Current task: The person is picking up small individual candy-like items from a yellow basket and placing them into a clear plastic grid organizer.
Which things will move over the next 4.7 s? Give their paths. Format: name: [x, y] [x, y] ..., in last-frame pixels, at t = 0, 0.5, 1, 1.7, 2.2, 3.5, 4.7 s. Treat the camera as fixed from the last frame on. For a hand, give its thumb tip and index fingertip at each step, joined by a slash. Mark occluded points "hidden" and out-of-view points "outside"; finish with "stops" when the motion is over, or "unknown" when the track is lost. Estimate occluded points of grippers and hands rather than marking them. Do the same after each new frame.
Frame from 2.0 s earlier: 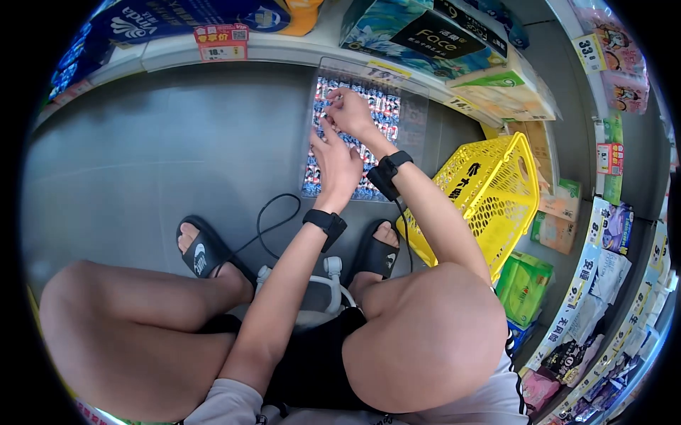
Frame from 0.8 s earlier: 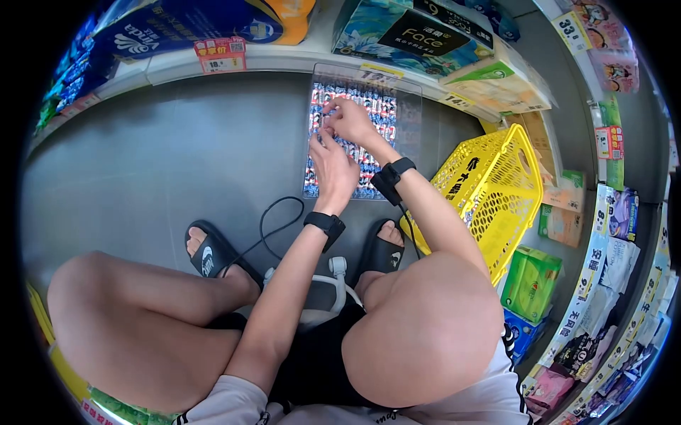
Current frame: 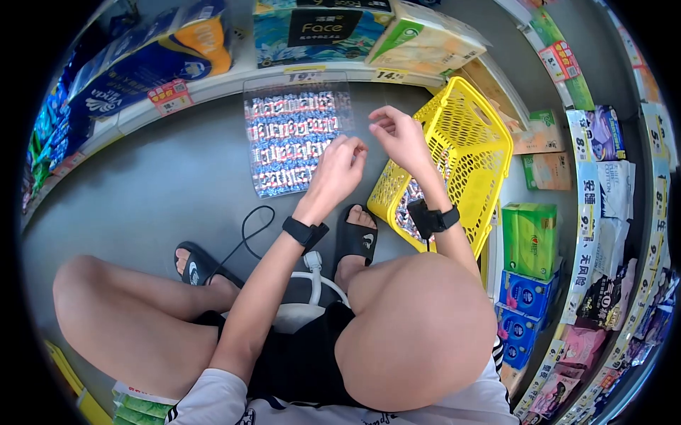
left hand: [362, 151]/[362, 145] [426, 162]/[426, 157] [440, 181]/[443, 178] [439, 168]/[440, 152] [430, 156]/[435, 150] [446, 174]/[443, 170] [445, 193]/[432, 185]
right hand: [373, 125]/[373, 115] [429, 148]/[427, 140] [445, 160]/[446, 151] [472, 187]/[477, 178] [474, 196]/[472, 181] [469, 174]/[469, 164] [440, 180]/[442, 177]

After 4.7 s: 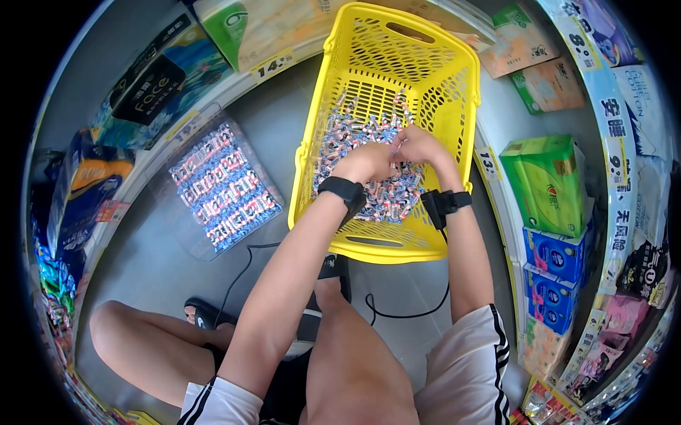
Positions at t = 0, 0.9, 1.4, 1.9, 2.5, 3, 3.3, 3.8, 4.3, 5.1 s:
blue and white wrapped candy: [397, 150] [298, 156] [191, 184] [180, 195] [185, 195] [185, 196] [184, 195] hidden hidden hidden
left hand: [397, 177]/[380, 170] [288, 176]/[278, 162] [197, 192]/[188, 191] [191, 211]/[181, 201] [199, 214]/[186, 198] [206, 214]/[184, 198] [203, 211]/[183, 198] [195, 204]/[198, 196] [242, 195]/[243, 179] [368, 177]/[372, 166]
right hand: [393, 157]/[396, 149] [299, 161]/[299, 145] [192, 184]/[187, 175] [182, 190]/[180, 180] [189, 191]/[187, 183] [188, 191]/[186, 182] [186, 191]/[186, 182] [184, 181]/[183, 173] [240, 157]/[240, 147] [377, 164]/[367, 152]

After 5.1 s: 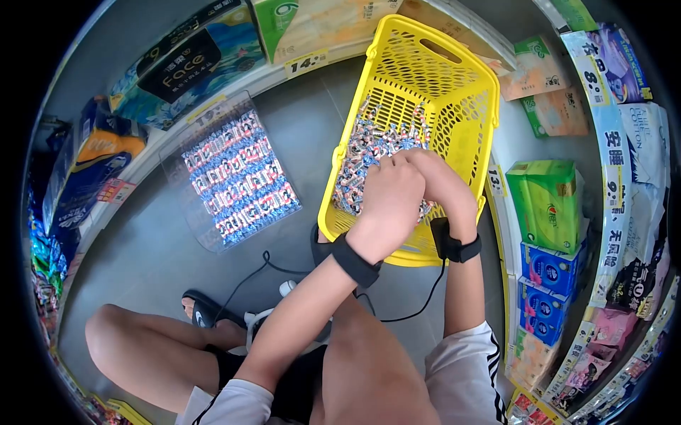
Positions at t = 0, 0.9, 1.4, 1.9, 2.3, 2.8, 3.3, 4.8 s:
blue and white wrapped candy: hidden hidden hidden [412, 167] [403, 169] [359, 175] [257, 171] [200, 178]
left hand: [399, 183]/[403, 173] [394, 181]/[391, 182] [402, 186]/[399, 185] [403, 188]/[402, 188] [387, 197]/[390, 192] [343, 199]/[352, 169] [248, 181]/[247, 168] [211, 204]/[196, 183]
right hand: [404, 172]/[395, 160] [404, 181]/[389, 175] [410, 181]/[401, 180] [420, 173]/[403, 161] [404, 178]/[391, 172] [373, 176]/[363, 167] [270, 161]/[267, 157] [205, 176]/[201, 164]

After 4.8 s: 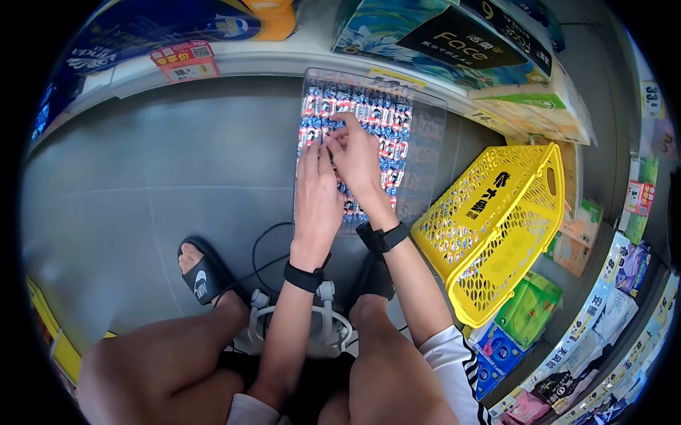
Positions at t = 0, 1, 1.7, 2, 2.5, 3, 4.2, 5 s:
left hand: [326, 178]/[323, 141] [334, 186]/[323, 144] [390, 186]/[398, 168] [451, 224]/[459, 207] [482, 269]/[495, 263] [496, 286]/[503, 281] [469, 242]/[465, 237] [481, 252]/[481, 249]
right hand: [331, 136]/[334, 119] [333, 138]/[331, 130] [417, 182]/[416, 166] [477, 222]/[480, 208] [501, 255]/[501, 252] [496, 261]/[497, 252] [476, 259]/[464, 242] [488, 265]/[483, 251]

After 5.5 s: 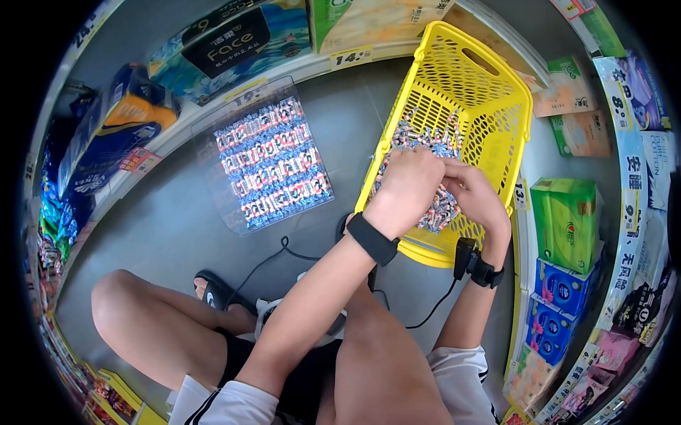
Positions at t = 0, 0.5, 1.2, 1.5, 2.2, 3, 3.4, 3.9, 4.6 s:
blue and white wrapped candy: hidden [400, 145] [272, 146] [251, 156] [235, 155] [237, 157] [237, 157] [237, 156] hidden
left hand: [419, 176]/[425, 171] [379, 168]/[385, 135] [274, 157]/[263, 134] [252, 161]/[242, 141] [242, 178]/[230, 158] [244, 181]/[231, 161] [245, 180]/[232, 160] [248, 181]/[233, 160] [250, 177]/[234, 155]
right hand: [446, 185]/[427, 171] [412, 153]/[403, 142] [278, 150]/[278, 133] [257, 154]/[258, 139] [242, 153]/[242, 144] [244, 154]/[242, 147] stops

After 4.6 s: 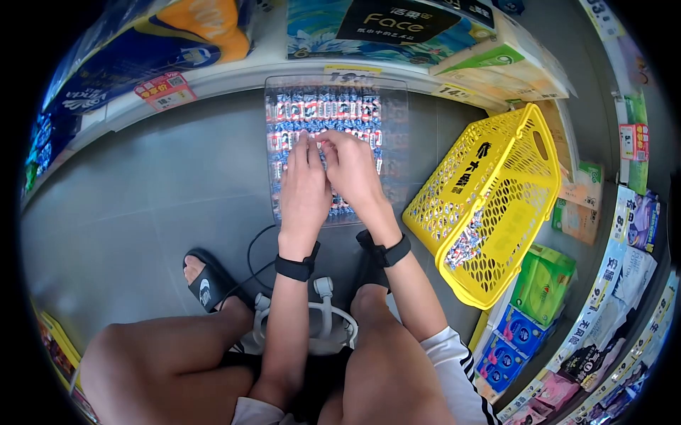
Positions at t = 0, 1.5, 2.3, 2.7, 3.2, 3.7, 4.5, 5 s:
blue and white wrapped candy: hidden hidden hidden hidden [477, 240] hidden hidden [490, 224]
left hand: [319, 170]/[310, 138] [483, 265]/[492, 257] [466, 251]/[463, 247] [462, 249]/[461, 246] [459, 250]/[465, 250] [471, 249]/[470, 246] [485, 250]/[490, 239] [466, 239]/[481, 227]
right hand: [329, 143]/[323, 136] [491, 249]/[488, 236] [479, 250]/[469, 236] [470, 251]/[459, 236] [472, 251]/[463, 242] [470, 249]/[465, 242] [487, 249]/[485, 243] [474, 239]/[478, 225]

